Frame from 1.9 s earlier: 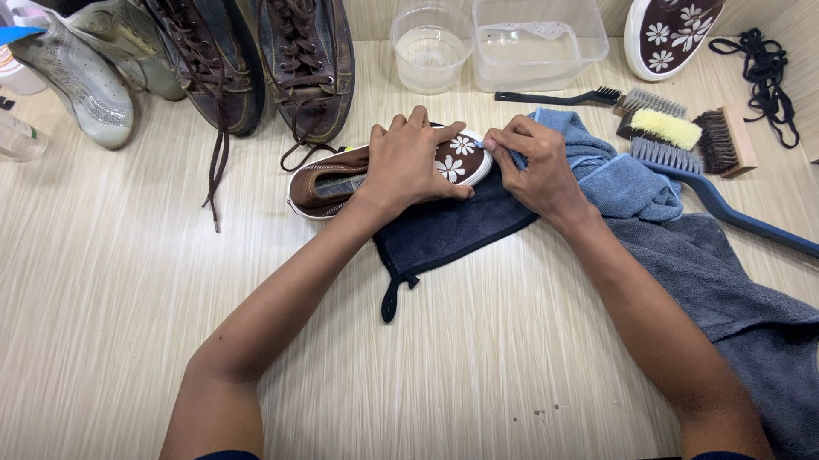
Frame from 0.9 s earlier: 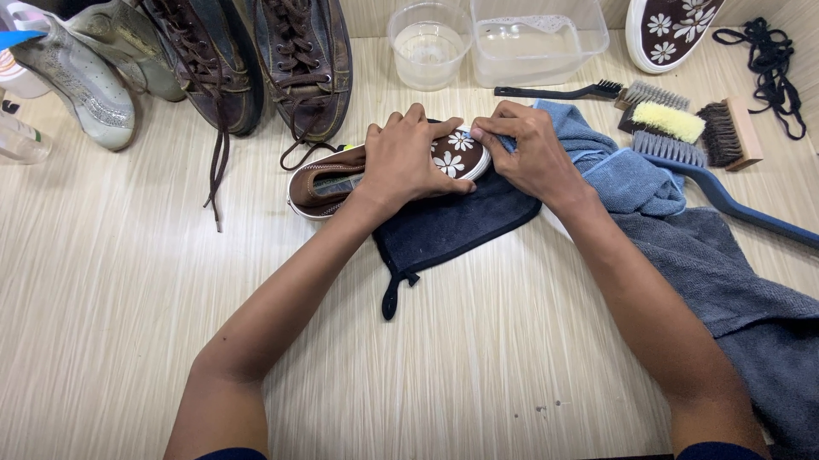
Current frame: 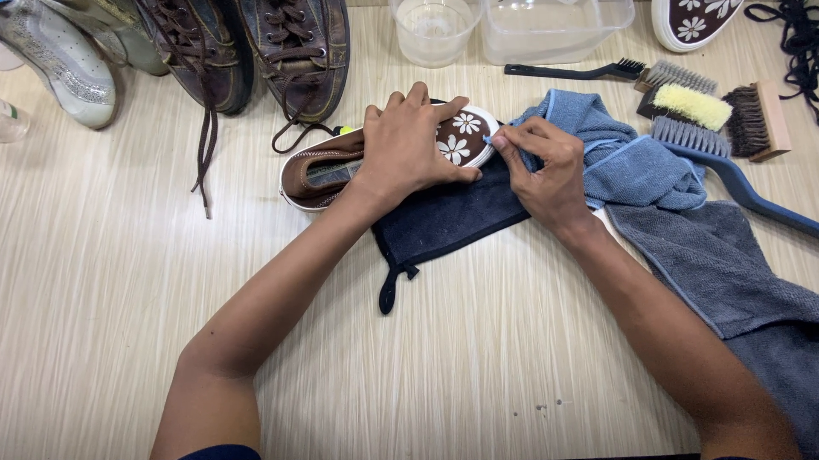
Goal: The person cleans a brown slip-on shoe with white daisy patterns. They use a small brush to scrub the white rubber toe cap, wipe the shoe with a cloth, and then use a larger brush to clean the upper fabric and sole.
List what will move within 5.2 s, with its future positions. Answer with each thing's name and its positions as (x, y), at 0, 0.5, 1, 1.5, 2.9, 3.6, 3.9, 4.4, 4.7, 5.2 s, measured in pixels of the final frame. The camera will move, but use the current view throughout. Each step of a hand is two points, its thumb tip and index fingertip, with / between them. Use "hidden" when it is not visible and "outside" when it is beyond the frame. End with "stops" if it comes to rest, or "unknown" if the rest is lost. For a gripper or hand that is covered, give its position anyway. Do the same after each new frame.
right hand: (493, 135)/(493, 131) (489, 135)/(490, 133) (491, 132)/(491, 132) (490, 116)/(490, 115) (491, 126)/(489, 119) (477, 114)/(476, 108) (493, 136)/(489, 133) (492, 132)/(488, 125) (487, 122)/(484, 117) (486, 123)/(483, 115)

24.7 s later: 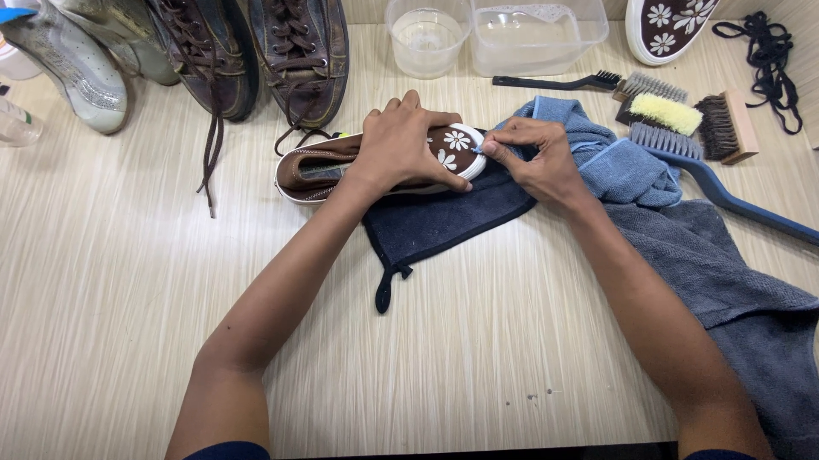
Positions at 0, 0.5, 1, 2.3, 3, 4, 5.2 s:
brown slip-on shoe with white daisies: (380, 162) (381, 163) (381, 162) (380, 165) (381, 164) (392, 160) (421, 185)
left hand: (463, 190)/(455, 125) (461, 189)/(454, 123) (462, 189)/(452, 122) (470, 192)/(453, 116) (472, 191)/(452, 115) (411, 200)/(438, 115) (451, 196)/(477, 168)
right hand: (479, 141)/(474, 136) (479, 140)/(473, 135) (481, 146)/(476, 144) (475, 142)/(476, 143) (478, 148)/(479, 149) (499, 124)/(498, 122) unknown

